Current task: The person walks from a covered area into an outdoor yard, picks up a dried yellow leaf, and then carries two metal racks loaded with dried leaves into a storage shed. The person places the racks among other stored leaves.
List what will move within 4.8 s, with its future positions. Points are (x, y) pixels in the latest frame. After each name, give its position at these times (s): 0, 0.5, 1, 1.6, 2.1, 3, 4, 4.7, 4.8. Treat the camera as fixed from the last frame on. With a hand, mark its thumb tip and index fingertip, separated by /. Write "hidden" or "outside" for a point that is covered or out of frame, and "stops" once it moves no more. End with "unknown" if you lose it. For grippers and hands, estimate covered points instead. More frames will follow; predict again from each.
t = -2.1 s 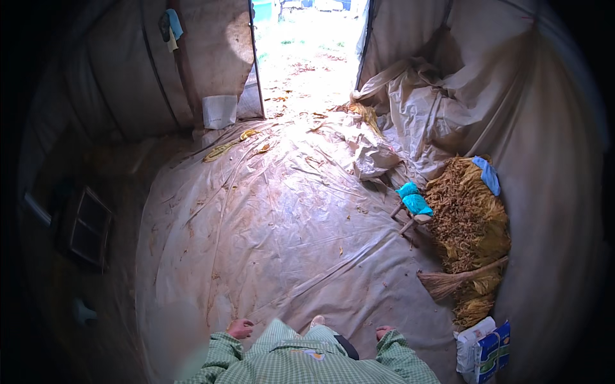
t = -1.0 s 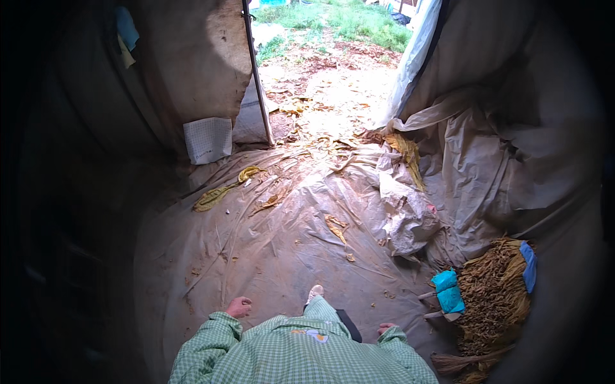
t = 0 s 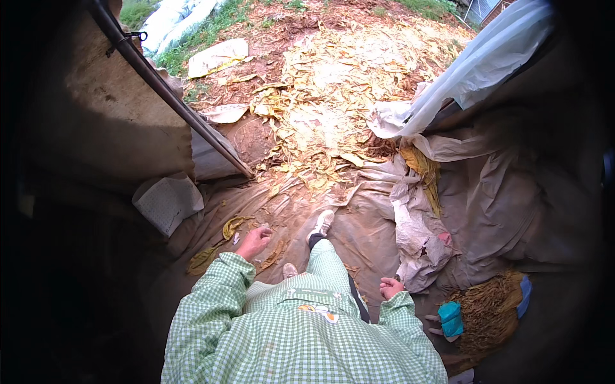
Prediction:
left hand: (270, 239)/(272, 234) (258, 181)/(259, 179) (261, 91)/(261, 93) (293, 49)/(293, 51) (304, 29)/(302, 32) outside (418, 1)/(417, 2) (431, 1)/(430, 1) outside
right hand: (381, 290)/(383, 280) (402, 221)/(401, 217) (383, 155)/(385, 155) (381, 111)/(383, 116) (389, 62)/(389, 66) (418, 33)/(416, 35) (442, 30)/(442, 30) (456, 22)/(456, 23) (460, 21)/(459, 21)

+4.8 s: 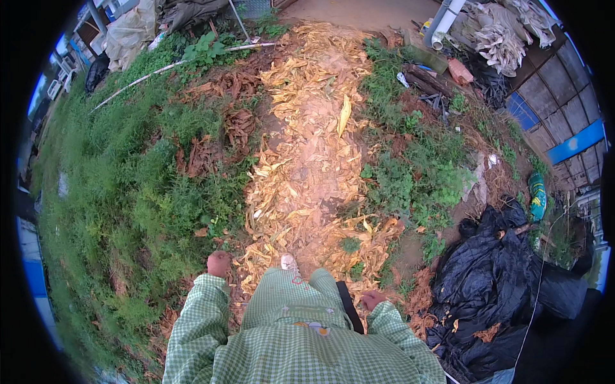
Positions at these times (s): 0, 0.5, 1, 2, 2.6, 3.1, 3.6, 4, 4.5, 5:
dried yellow leaf: (344, 114) (344, 114) (344, 114) (348, 117) (350, 110) (337, 78) (340, 43) (343, 24) (357, 2) outside
left hand: (226, 256)/(226, 255) (260, 196)/(262, 193) (293, 141)/(284, 139) (306, 138)/(287, 129) (303, 135)/(287, 125) (325, 95)/(317, 104) (333, 29)/(332, 28) (343, 13)/(342, 12) outside outside
right hand: (363, 297)/(361, 296) (370, 237)/(371, 239) (364, 159)/(364, 161) (345, 143)/(344, 140) (341, 128)/(342, 127) (354, 93)/(349, 94) (365, 59)/(358, 60) (355, 28)/(358, 31) outside/(364, 1) outside

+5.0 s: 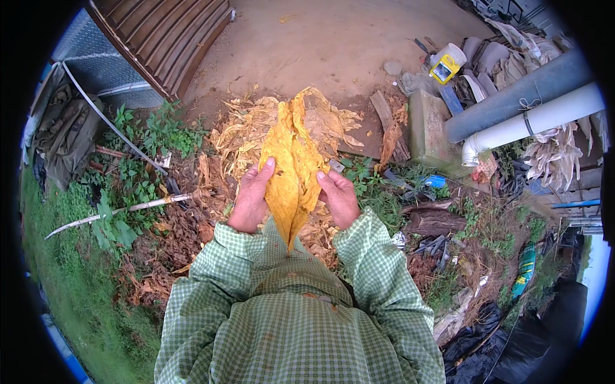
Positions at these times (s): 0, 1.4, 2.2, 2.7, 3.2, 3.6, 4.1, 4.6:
dried yellow leaf: (291, 173) outside outside outside outside outside outside outside
left hand: (271, 160)/(281, 155) outside outside outside outside outside outside outside
right hand: (322, 172)/(312, 174) (326, 8)/(325, 12) outside outside outside outside outside outside

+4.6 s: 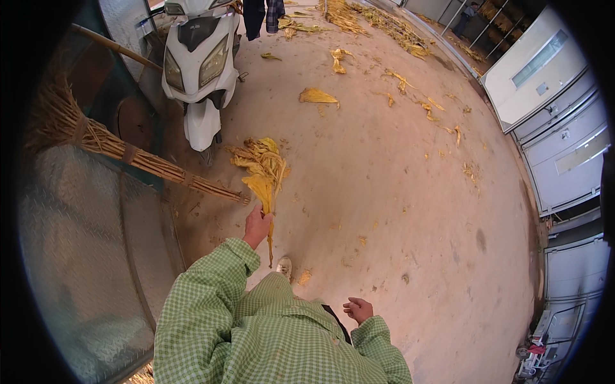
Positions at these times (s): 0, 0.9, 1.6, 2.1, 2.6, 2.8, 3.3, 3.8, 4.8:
dried yellow leaf: (262, 194) (297, 119) hidden hidden hidden hidden hidden hidden hidden
left hand: (269, 216)/(265, 210) (320, 153)/(315, 154) (347, 80)/(344, 83) (350, 69)/(348, 72) (352, 50)/(351, 52) (354, 40)/(353, 42) (365, 30)/(363, 32) (365, 25)/(364, 27) (382, 13)/(381, 15)
right hand: (351, 304)/(349, 299) (396, 181)/(392, 181) (401, 132)/(399, 135) (413, 108)/(411, 110) (407, 81)/(405, 85) (405, 71)/(403, 73) (409, 65)/(408, 67) (403, 60)/(402, 63) (410, 41)/(409, 43)

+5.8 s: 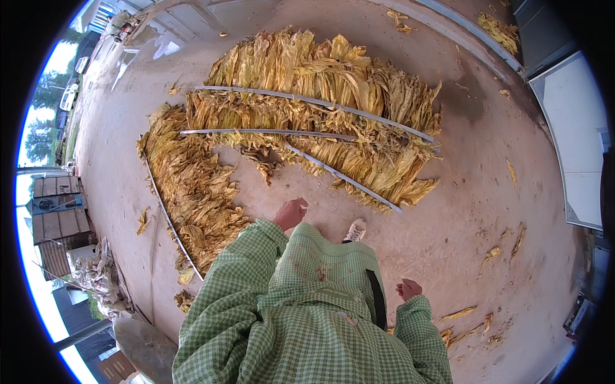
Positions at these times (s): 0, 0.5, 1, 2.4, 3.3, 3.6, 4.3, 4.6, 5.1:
metal rack of dried leaves: (322, 93) (322, 93) (344, 110) (345, 173) (500, 207) (533, 234) (535, 298) (516, 265) (432, 263)
left hand: (303, 209)/(305, 203) (313, 112)/(314, 107) (315, 105)/(317, 102) (256, 111)/(259, 111) (493, 178)/(503, 165) (582, 223)/(584, 203) (601, 211)/(600, 191) (543, 207)/(542, 196) (335, 150)/(333, 145)
right hand: (402, 287)/(401, 282) (337, 306)/(336, 306) (312, 305)/(311, 303) (355, 225)/(367, 217) (392, 198)/(407, 184) (500, 246)/(502, 231) (544, 317)/(544, 302) (506, 303)/(493, 309) (407, 337)/(401, 345)

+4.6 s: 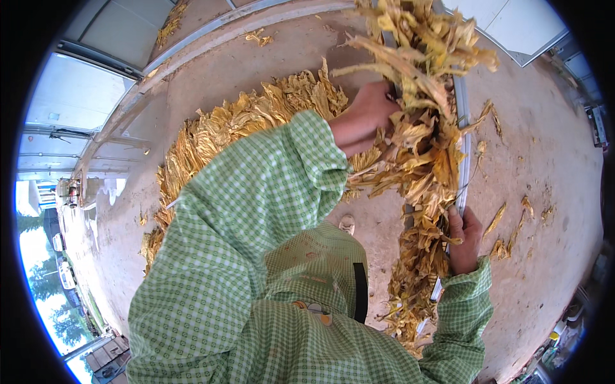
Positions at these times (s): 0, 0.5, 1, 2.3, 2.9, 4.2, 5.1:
metal rack of dried leaves: (430, 173) (401, 216) (408, 241) (406, 271) (431, 325) (507, 351) (524, 353)
metal rack of dried leaves: (250, 125) (250, 125) (266, 138) (364, 140) (503, 177) (560, 315) (567, 327)
left hand: (404, 110)/(403, 100) (268, 190)/(266, 187) (238, 167)/(238, 160) (220, 161)/(231, 153) (416, 161)/(418, 147) (565, 281)/(562, 273) (574, 304)/(574, 297)
right hand: (453, 208)/(449, 220) (418, 285)/(419, 295) (393, 330)/(402, 326) (371, 324)/(371, 328) (388, 354)/(379, 354) (482, 363)/(476, 363) (516, 360)/(512, 359)

